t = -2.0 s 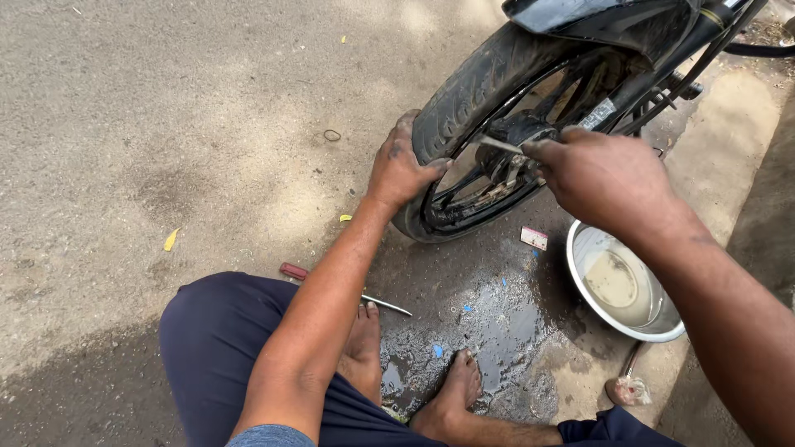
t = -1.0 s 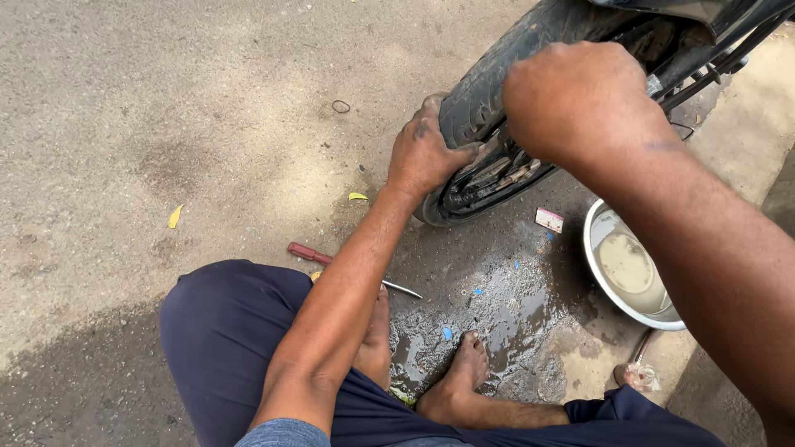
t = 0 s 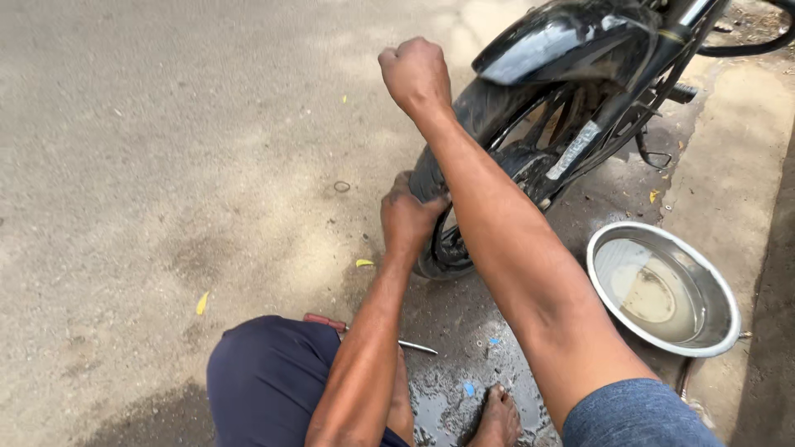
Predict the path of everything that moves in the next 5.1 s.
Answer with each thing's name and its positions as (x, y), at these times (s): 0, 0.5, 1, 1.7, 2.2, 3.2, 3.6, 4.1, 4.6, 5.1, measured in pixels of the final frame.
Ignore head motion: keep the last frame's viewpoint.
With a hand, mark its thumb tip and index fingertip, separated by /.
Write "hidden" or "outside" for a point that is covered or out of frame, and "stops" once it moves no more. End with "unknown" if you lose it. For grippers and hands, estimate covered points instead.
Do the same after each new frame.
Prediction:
red-handled tire lever: hidden (545, 208) (587, 316) (497, 315) (463, 247) (436, 296) (404, 298) (401, 291) (405, 296) (414, 295)
black motorcycle front wheel: (522, 168) (508, 177) (497, 182) (496, 196) (490, 195) (482, 199) (481, 198) (481, 189) (474, 202) (462, 190)
left hand: (453, 195)/(419, 175) (447, 233)/(397, 202) (419, 232)/(375, 212) (436, 174)/(402, 153) (417, 198)/(376, 157) (408, 187)/(383, 168) (404, 207)/(364, 173) (400, 185)/(358, 165) (426, 241)/(430, 218) (430, 250)/(430, 231)
right hand: (372, 34)/(388, 58) (557, 184)/(581, 195) (634, 299)/(624, 301) (512, 325)/(504, 325) (468, 244)/(466, 236) (442, 306)/(437, 309) (389, 281)/(389, 298) (385, 280)/(385, 291) (394, 288)/(396, 299) (394, 283)/(391, 291)

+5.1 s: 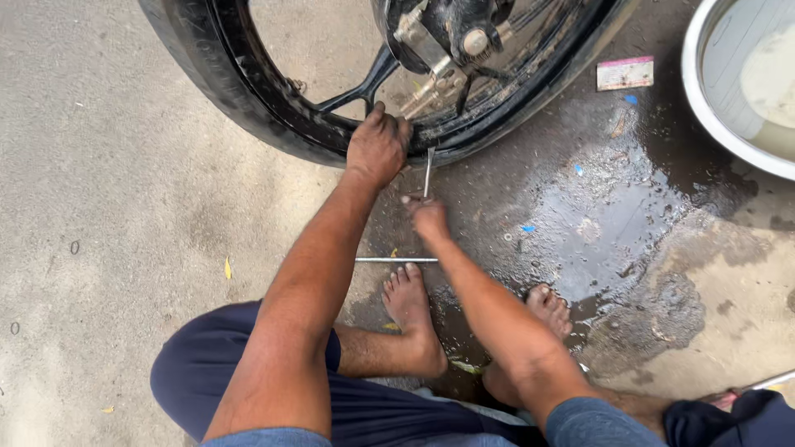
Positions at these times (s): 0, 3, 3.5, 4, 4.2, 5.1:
red-handled tire lever: (426, 191) (523, 131) (500, 170) (510, 149) (478, 165) (513, 200)
black motorcycle front wheel: (429, 25) hidden hidden outside outside outside
right hand: (395, 187)/(397, 195) (539, 140)/(547, 139) (505, 178)/(517, 161) (509, 157)/(513, 153) (467, 174)/(480, 168) (508, 189)/(522, 190)

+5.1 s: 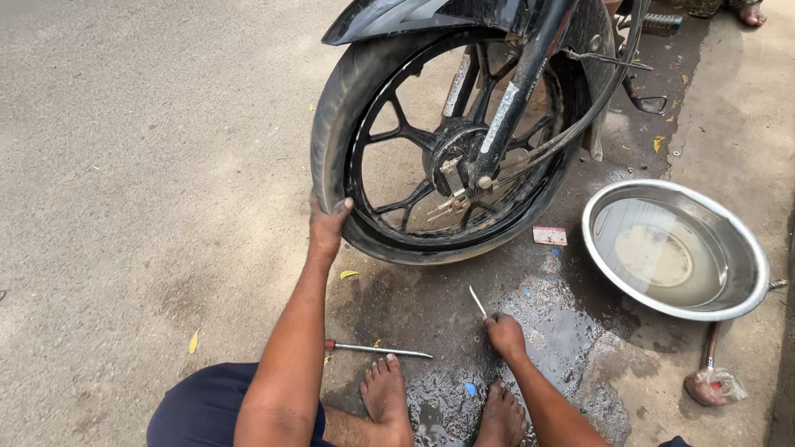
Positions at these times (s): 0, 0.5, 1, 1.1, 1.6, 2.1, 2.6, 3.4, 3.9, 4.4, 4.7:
red-handled tire lever: (484, 314) (483, 337) stops
black motorcycle front wheel: (457, 151) (460, 147) (458, 144) (462, 147) (493, 183) (519, 177) (523, 178) (521, 175) (519, 174) (515, 174) (527, 171)
left hand: (359, 195)/(321, 173) (360, 132)/(317, 111) (363, 132)/(326, 120) (363, 131)/(328, 118) (490, 242)/(446, 195) (565, 285)/(569, 246) (553, 282)/(558, 246) (495, 319)/(482, 262) (487, 270)/(465, 249) (582, 165)/(580, 162) (616, 109)/(647, 121)
right hand: (477, 309)/(486, 314) (405, 175)/(415, 164) (373, 74)/(379, 66) (372, 76)/(376, 63) (559, 144)/(495, 134) (631, 215)/(634, 189) (601, 231)/(669, 215) (611, 242)/(666, 218) (582, 274)/(627, 259) (601, 216)/(675, 205) (594, 190)/(663, 172)

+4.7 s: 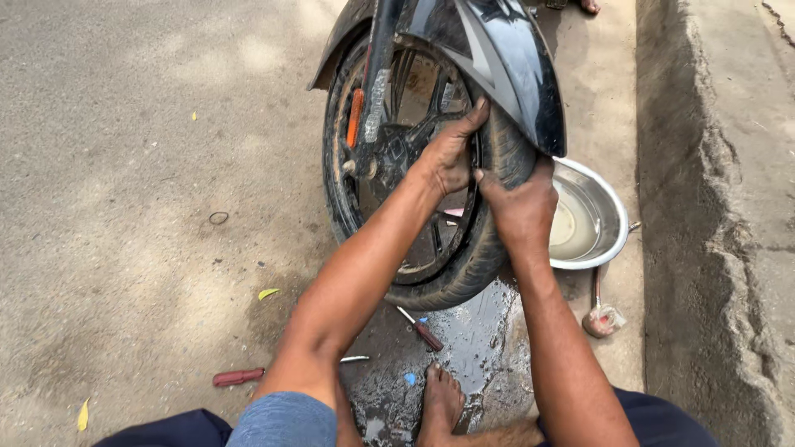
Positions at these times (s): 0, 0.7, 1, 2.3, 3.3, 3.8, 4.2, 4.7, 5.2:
black motorcycle front wheel: (422, 161) (416, 162) (417, 161) (437, 206) (418, 195) (412, 169) (420, 191) (416, 176) (418, 207)
left hand: (488, 97)/(514, 105) (452, 236)/(431, 210) (441, 277)/(426, 253) (405, 310)/(420, 268) (448, 317)/(436, 274) (449, 290)/(434, 257) (449, 302)/(437, 269) (457, 297)/(440, 260) (478, 209)/(469, 189)
right hand: (482, 172)/(534, 149) (478, 257)/(508, 238) (489, 253)/(507, 236) (470, 281)/(521, 261) (456, 282)/(505, 260) (454, 262)/(514, 237) (451, 271)/(507, 249) (455, 268)/(512, 241) (414, 331)/(417, 329)

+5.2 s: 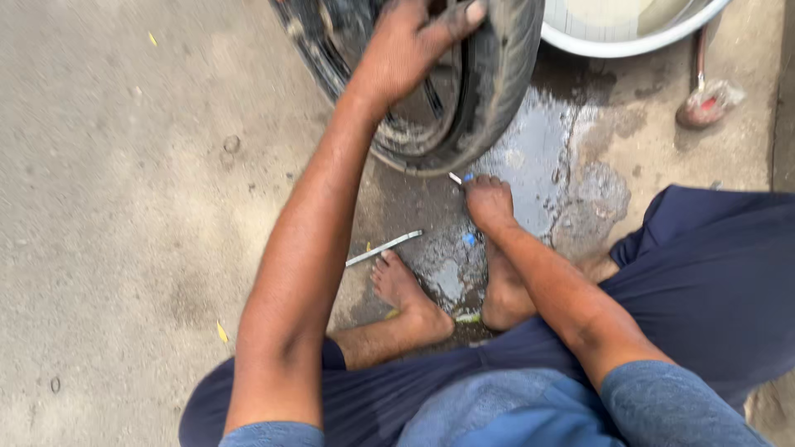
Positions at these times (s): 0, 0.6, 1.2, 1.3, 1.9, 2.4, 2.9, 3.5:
red-handled tire lever: (466, 186) (499, 202) (491, 151) (501, 144) (445, 164) (477, 180) (442, 205) (428, 207)
black motorcycle front wheel: (397, 37) outside outside outside outside (402, 22) (414, 50) (410, 7)
left hand: (477, 0)/outside (471, 5)/outside (484, 21)/outside (490, 19)/outside (496, 12)/outside (505, 89)/(455, 29) (416, 147)/(397, 105) (430, 174)/(409, 124)
right hand: (461, 185)/(465, 182) (504, 206)/(516, 204) (489, 175)/(487, 132) (476, 169)/(480, 125) (434, 178)/(457, 143) (447, 184)/(445, 160) (439, 216)/(435, 211) (431, 214)/(426, 204)

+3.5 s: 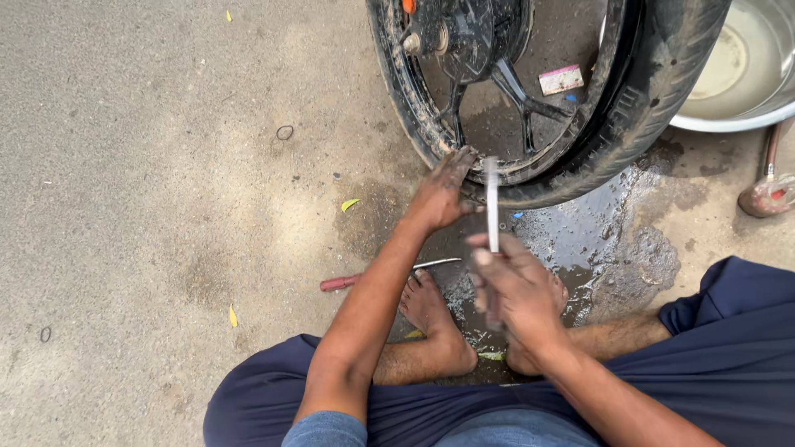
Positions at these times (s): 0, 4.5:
red-handled tire lever: (493, 242) (391, 196)
right hand: (493, 249)/(487, 238) (391, 206)/(386, 197)

